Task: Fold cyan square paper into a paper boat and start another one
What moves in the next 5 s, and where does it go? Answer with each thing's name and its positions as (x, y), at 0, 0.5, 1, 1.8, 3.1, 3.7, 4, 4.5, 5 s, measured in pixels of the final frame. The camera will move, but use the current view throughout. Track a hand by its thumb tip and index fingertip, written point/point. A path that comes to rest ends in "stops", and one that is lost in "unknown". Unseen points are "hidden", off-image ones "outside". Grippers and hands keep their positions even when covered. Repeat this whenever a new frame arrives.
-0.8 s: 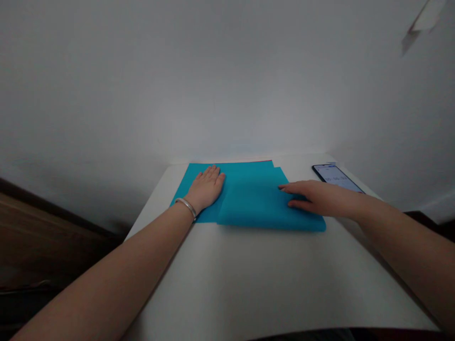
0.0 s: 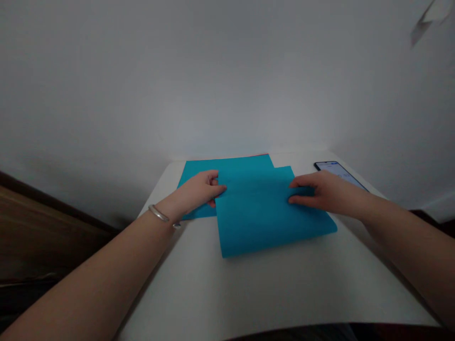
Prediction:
cyan paper sheet: (269, 212) (274, 219) (273, 219) (274, 223) (263, 212) (264, 210) stops
left hand: (228, 190)/(220, 188) (229, 208)/(238, 191) (237, 196)/(238, 187) (239, 193)/(239, 189) (232, 184)/(235, 177) (231, 184)/(233, 177) (231, 184)/(232, 177) (232, 184)/(232, 176) (233, 184)/(231, 174)
right hand: (289, 200)/(289, 196) (283, 200)/(283, 196) (283, 199)/(279, 191) (280, 195)/(276, 186) (288, 186)/(284, 176) (291, 181)/(291, 176) stops

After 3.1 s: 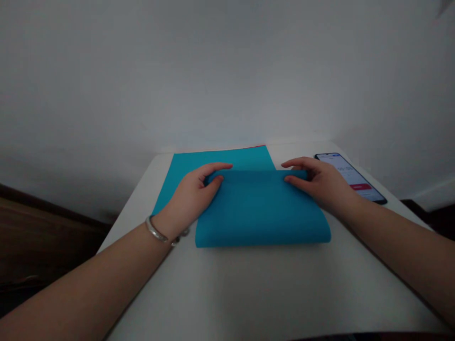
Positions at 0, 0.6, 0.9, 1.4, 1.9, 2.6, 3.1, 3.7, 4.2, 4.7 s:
left hand: (226, 178)/(230, 170) (225, 178)/(227, 170) (225, 178)/(226, 170) (226, 177)/(226, 169) (227, 178)/(225, 167) (224, 176)/(225, 172) (226, 186)/(229, 181) (226, 187)/(231, 182) (230, 192)/(237, 189) (241, 228)/(238, 186)
right hand: (286, 179)/(281, 168) (289, 174)/(289, 168) (291, 173)/(288, 165) (290, 173)/(288, 164) (291, 171)/(288, 165) (292, 172)/(288, 166) (285, 179)/(279, 175) stops

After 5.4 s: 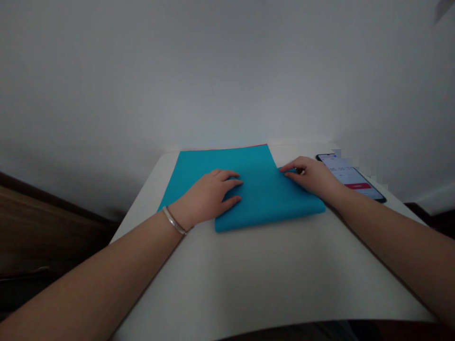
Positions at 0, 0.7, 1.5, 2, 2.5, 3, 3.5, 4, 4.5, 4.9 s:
cyan paper sheet: (263, 196) (262, 194) (261, 191) (260, 191) (262, 189) (262, 190) (260, 190) (260, 192) (260, 193) (255, 182)
left hand: (240, 198)/(244, 184) (247, 206)/(248, 182) (252, 214)/(254, 188) (253, 218)/(254, 189) (255, 223)/(253, 187) (252, 223)/(254, 187) (250, 223)/(253, 186) (243, 225)/(252, 188) (229, 224)/(242, 181) (227, 204)/(242, 183)
right hand: (287, 173)/(280, 171) (285, 170)/(278, 168) (283, 169)/(277, 166) (275, 194)/(262, 191) (268, 228)/(251, 225) (272, 228)/(261, 228) (284, 226)/(281, 227) (309, 226)/(300, 227) (302, 221)/(307, 218) (282, 200)/(271, 194)

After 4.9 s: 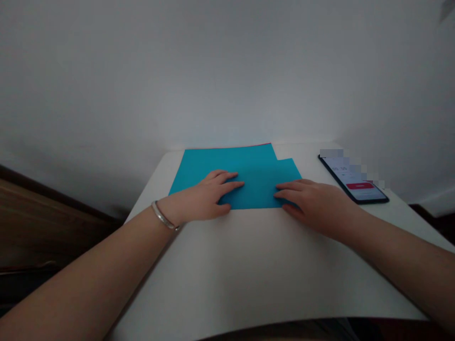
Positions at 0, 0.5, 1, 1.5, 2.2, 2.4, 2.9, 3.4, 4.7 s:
cyan paper sheet: (259, 184) (257, 178) (258, 176) (255, 176) (252, 178) (252, 178) (253, 179) (258, 175) (253, 176)
left hand: (230, 206)/(244, 185) (250, 202)/(259, 184) (249, 211)/(259, 198) (263, 241)/(258, 201) (251, 238)/(235, 203) (248, 236)/(232, 202) (241, 225)/(220, 213) (242, 214)/(226, 212) (244, 233)/(239, 204)
right hand: (286, 203)/(274, 196) (279, 202)/(263, 198) (280, 207)/(257, 201) (279, 207)/(258, 201) (287, 207)/(280, 206) (292, 209)/(295, 211) (301, 206)/(308, 216) (272, 209)/(260, 186) (289, 211)/(282, 203)

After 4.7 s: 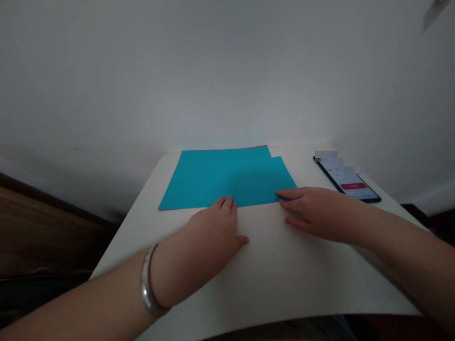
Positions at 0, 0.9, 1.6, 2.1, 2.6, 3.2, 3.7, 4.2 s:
cyan paper sheet: (251, 182) (252, 183) (251, 181) (254, 179) (266, 191) (265, 196) (268, 202) (277, 203)
left hand: (244, 236)/(238, 208) (245, 210)/(238, 189) (247, 202)/(250, 194) (233, 188)/(238, 186) (243, 195)/(252, 189) (239, 186)/(252, 178) (242, 193)/(248, 186) (249, 191)/(243, 206)
right hand: (285, 215)/(279, 207) (299, 201)/(307, 207) (286, 199)/(287, 193) (297, 186)/(293, 186) (286, 211)/(277, 197) (293, 221)/(283, 218) (286, 218)/(292, 215) (284, 194)/(287, 193)

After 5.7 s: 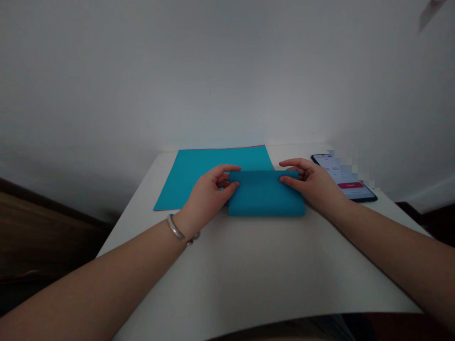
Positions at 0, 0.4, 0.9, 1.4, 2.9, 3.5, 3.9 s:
left hand: (238, 184)/(240, 171) (239, 179)/(241, 172) (241, 180)/(239, 170) (237, 178)/(239, 172) (233, 186)/(243, 186) (236, 197)/(245, 189) (232, 204)/(244, 192)
right hand: (280, 179)/(278, 166) (282, 178)/(278, 167) (282, 176)/(279, 170) (282, 176)/(277, 169) (281, 178)/(268, 181) (282, 179)/(269, 182) (282, 180)/(272, 181)

